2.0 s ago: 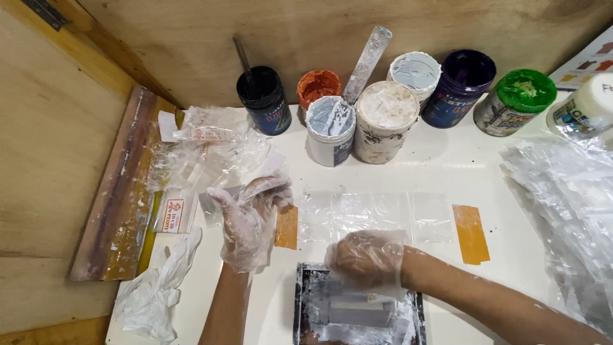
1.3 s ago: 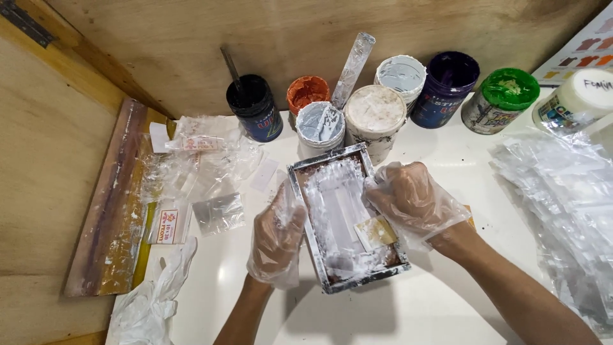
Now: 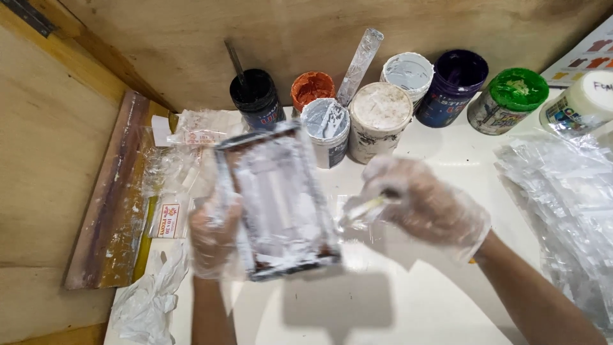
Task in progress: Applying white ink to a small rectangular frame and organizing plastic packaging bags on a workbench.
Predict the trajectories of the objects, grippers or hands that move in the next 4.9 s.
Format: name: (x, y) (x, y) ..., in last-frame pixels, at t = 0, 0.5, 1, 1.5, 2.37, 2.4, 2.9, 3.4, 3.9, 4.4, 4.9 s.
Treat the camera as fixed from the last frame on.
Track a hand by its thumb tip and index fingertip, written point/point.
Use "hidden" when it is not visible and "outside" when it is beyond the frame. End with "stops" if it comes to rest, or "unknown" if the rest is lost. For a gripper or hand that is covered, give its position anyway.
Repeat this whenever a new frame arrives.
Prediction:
small ink-stained screen printing frame: (276, 201) (270, 221) (296, 221) (296, 219) (295, 220) (295, 219) (296, 220) (296, 222) (296, 222) (291, 216) (297, 220)
small squeegee: (362, 208) (349, 189) (328, 206) (324, 204) (338, 186) (337, 186) (329, 188) (291, 189) (294, 177) (324, 167) (320, 175)
left hand: (191, 195)/(227, 164) (189, 213)/(199, 186) (250, 215)/(239, 203) (269, 206)/(256, 206) (265, 210)/(247, 201) (267, 209)/(249, 200) (277, 194)/(258, 192) (267, 200)/(258, 188) (260, 200)/(256, 206) (258, 205)/(254, 204) (267, 201)/(262, 193)
right hand: (366, 210)/(356, 203) (349, 195)/(353, 189) (326, 205)/(327, 202) (318, 201)/(318, 198) (343, 180)/(341, 188) (344, 180)/(341, 187) (329, 183)/(329, 184) (304, 184)/(297, 190) (298, 176)/(294, 175) (329, 160)/(324, 162) (320, 166)/(318, 170)

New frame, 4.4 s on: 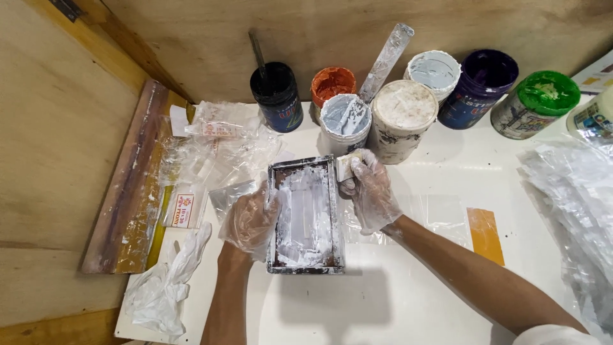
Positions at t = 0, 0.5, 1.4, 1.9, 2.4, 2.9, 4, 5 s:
small ink-stained screen printing frame: (305, 215) (311, 219) (311, 219) (310, 221) (308, 219) (310, 219) (244, 197) (347, 218)
small squeegee: (347, 167) (342, 174) (299, 188) (302, 219) (304, 255) (338, 171) (353, 169) (376, 173)
left hand: (272, 202)/(268, 200) (281, 198)/(275, 191) (252, 195)/(268, 187) (248, 198)/(261, 189) (259, 193)/(266, 191) (289, 197)/(273, 200) (219, 196)/(213, 203) (312, 200)/(297, 204)
right hand: (350, 160)/(345, 162) (340, 166)/(339, 170) (318, 177)/(308, 177) (317, 216)/(314, 206) (315, 248)/(310, 258) (344, 168)/(340, 171) (363, 161)/(358, 173) (382, 155)/(379, 166)

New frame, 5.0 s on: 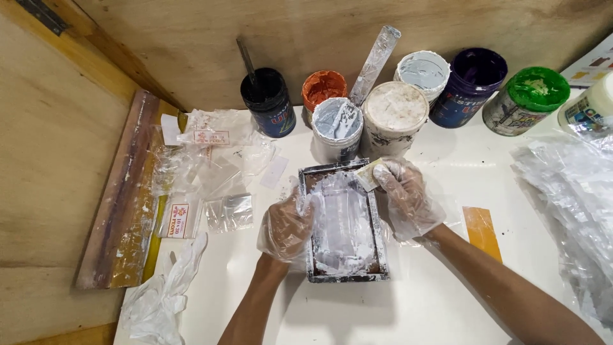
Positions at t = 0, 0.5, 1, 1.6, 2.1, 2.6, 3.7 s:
small squeegee: (370, 174) (363, 177) (361, 181) (360, 181) (361, 182) (360, 176) (345, 177)
left hand: (307, 203)/(292, 208) (310, 198)/(293, 201) (312, 197)/(292, 199) (314, 199)/(291, 199) (316, 199)/(295, 199) (305, 196)/(296, 197) (315, 185)/(312, 179)
right hand: (375, 157)/(372, 168) (372, 173)/(365, 175) (373, 181)/(367, 173) (373, 188)/(369, 173) (380, 190)/(372, 174) (365, 167)/(362, 168) (347, 186)/(349, 181)

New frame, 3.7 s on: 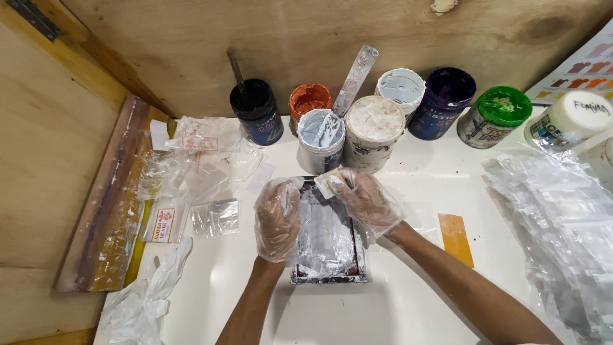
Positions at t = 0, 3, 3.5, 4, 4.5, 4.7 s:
small ink-stained screen printing frame: (328, 228) (321, 225) (326, 227) (325, 228) (326, 226) (314, 224)
small squeegee: (329, 183) (330, 262) (361, 172) (367, 171) stops
left hand: (299, 188)/(296, 183) (286, 205)/(288, 203) (298, 201)/(297, 200) (300, 195)/(298, 197) (303, 192)/(299, 196) (291, 192)/(287, 197)
right hand: (331, 192)/(333, 188) (343, 252)/(333, 253) (369, 163)/(364, 168) (372, 166)/(371, 175) (373, 163)/(374, 173) (373, 161)/(374, 174)

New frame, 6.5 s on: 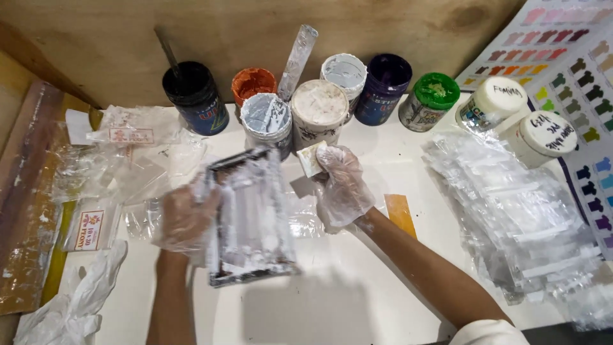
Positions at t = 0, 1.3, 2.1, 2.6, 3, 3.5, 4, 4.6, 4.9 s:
small ink-stained screen printing frame: (251, 217) (313, 216) (320, 217) stops
small squeegee: (311, 159) (334, 156) (332, 165) (332, 168) stops
left hand: (222, 196)/(216, 187) (256, 196)/(264, 186) (287, 188)/(283, 189) (293, 188)/(292, 186) (253, 194)/(268, 173) (279, 216)/(273, 183) (267, 218)/(257, 177) stops
right hand: (319, 147)/(322, 156) (344, 149)/(341, 159) (337, 153)/(348, 169) (336, 157)/(339, 167) (329, 164)/(336, 172) (331, 176)/(339, 178) (349, 162)/(350, 153) (362, 193)/(360, 172) (363, 192)/(363, 170)

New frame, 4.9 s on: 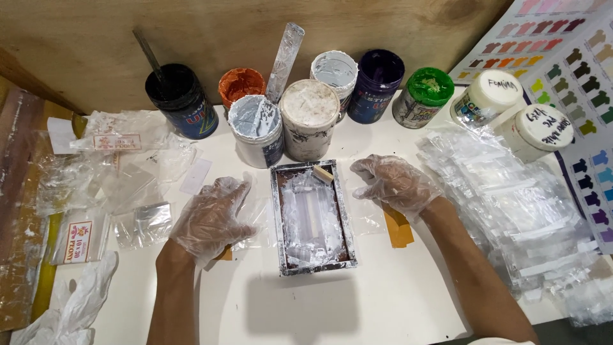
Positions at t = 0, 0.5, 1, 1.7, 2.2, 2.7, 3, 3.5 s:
small squeegee: (323, 175) (323, 175) (323, 175) (323, 175) (320, 176) (324, 195) (328, 204) (315, 179)
left hand: (260, 223)/(250, 180) (257, 226)/(248, 181) (258, 226)/(250, 181) (255, 228)/(248, 182) (264, 180)/(254, 179) (278, 188)/(266, 169) (272, 192)/(272, 175) (237, 197)/(248, 181)
right hand: (357, 194)/(357, 170) (348, 174)/(349, 164) (328, 189)/(333, 180) (332, 182)/(339, 175) (317, 177)/(321, 165) (325, 191)/(323, 193) (331, 213)/(332, 200) (323, 180)/(317, 179)

